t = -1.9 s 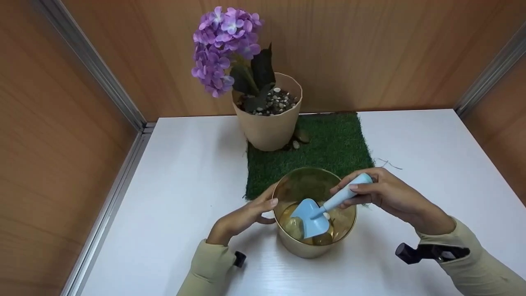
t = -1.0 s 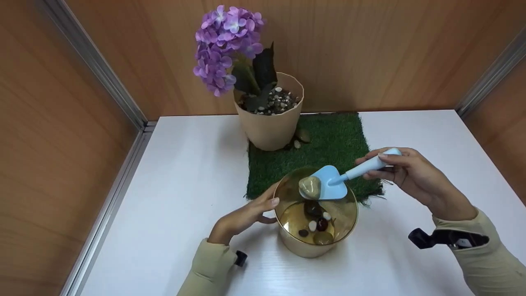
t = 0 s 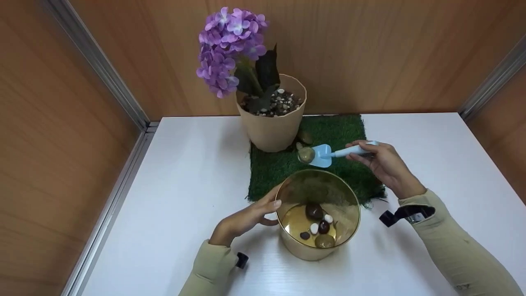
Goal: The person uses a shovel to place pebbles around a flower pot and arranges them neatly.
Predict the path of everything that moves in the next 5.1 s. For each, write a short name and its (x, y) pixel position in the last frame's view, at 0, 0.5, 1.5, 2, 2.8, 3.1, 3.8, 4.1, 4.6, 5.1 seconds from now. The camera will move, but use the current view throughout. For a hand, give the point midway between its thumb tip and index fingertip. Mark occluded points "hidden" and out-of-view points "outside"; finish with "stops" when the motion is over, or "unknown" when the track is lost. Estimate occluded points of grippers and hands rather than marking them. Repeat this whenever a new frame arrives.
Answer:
light blue shovel: (338, 154) (323, 158) (327, 162) (346, 155) (344, 192) (337, 203) (329, 220) (324, 224) (319, 231) (317, 219)
large pale green pebble: (306, 155) (295, 159) stops
right hand: (352, 143) (335, 147) (340, 151) (365, 144) (363, 173) (345, 195) (326, 220) (320, 225) (313, 231) (311, 219)

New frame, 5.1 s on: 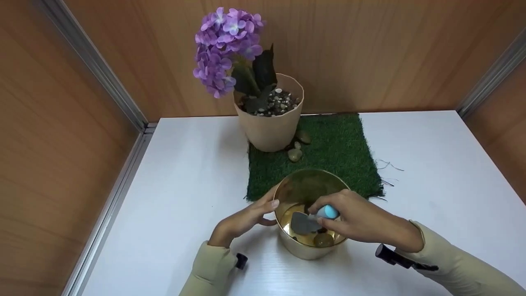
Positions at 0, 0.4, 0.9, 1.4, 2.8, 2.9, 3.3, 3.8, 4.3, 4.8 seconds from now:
light blue shovel: (315, 219) (313, 225) (315, 228) (317, 225) (328, 211) (330, 210) (336, 204) (351, 170) (360, 146) (343, 150)
small flat dark gray pebble: (294, 238) hidden hidden hidden (292, 233) (292, 233) (296, 224) (308, 178) (319, 146) (311, 148)
right hand: (309, 218) (307, 226) (310, 226) (313, 222) (344, 191) (346, 190) (355, 183) (376, 156) (383, 135) (360, 141)

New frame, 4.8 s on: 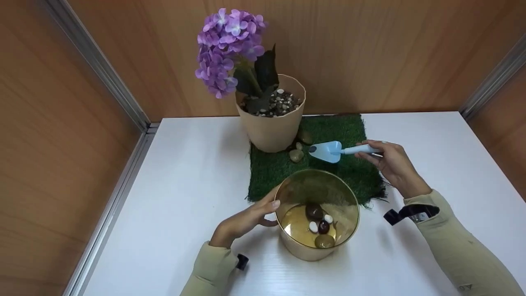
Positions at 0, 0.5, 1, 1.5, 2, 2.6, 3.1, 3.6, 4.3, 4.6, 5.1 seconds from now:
light blue shovel: (345, 151) (338, 152) (336, 155) (350, 152) (356, 157) (336, 198) (327, 208) (325, 218) (321, 226) (323, 223) (325, 222)
right hand: (362, 142) (352, 143) (351, 147) (371, 141) (382, 140) (347, 181) (323, 209) (321, 219) (322, 223) (321, 219) (321, 217)

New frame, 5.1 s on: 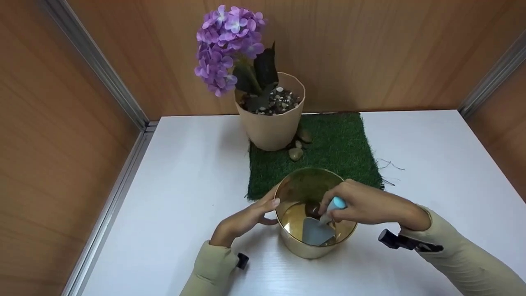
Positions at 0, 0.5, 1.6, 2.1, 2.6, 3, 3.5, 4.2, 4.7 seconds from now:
light blue shovel: (325, 220) (324, 219) (320, 218) (325, 214) (331, 210) (333, 210) (334, 210) (339, 208) (351, 177)
oval white pebble: hidden hidden hidden hidden (299, 239) (298, 238) (296, 236) (300, 221) (311, 180)
right hand: (321, 215) (319, 214) (320, 209) (332, 198) (344, 190) (350, 190) (351, 190) (358, 191) (376, 165)

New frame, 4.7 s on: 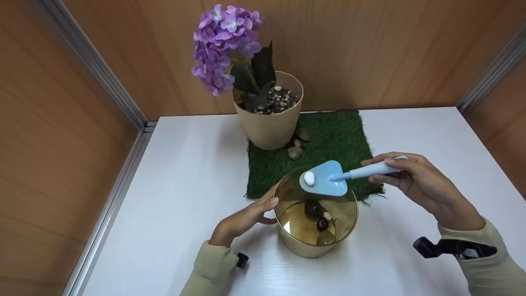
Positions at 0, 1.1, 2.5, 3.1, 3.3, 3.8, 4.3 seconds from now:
light blue shovel: (349, 175) (342, 147) (357, 140) (336, 188) (330, 203) (329, 211) (329, 214)
oval white pebble: (309, 178) (317, 139) (314, 144) stops
glossy dark red pebble: (322, 224) (322, 224) (322, 224) (322, 224) (322, 224) (322, 224) (312, 233)
right hand: (375, 163) (356, 143) (381, 137) (349, 181) (333, 201) (324, 217) (323, 215)

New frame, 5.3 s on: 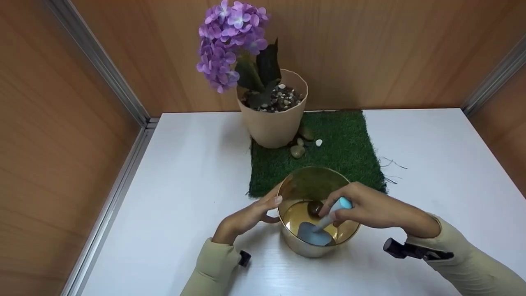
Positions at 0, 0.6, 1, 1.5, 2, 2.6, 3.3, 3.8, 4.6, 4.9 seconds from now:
light blue shovel: (324, 223) (331, 214) (334, 212) (335, 210) (335, 207) (339, 199) (361, 160) (363, 148) (347, 152) (343, 151)
glossy dark red pebble: hidden (305, 239) (304, 238) (303, 236) (300, 231) (302, 220) (321, 168) (333, 150) (322, 150) (316, 150)
right hand: (321, 217) (341, 198) (347, 194) (349, 191) (352, 188) (358, 180) (384, 148) (383, 138) (361, 145) (356, 145)

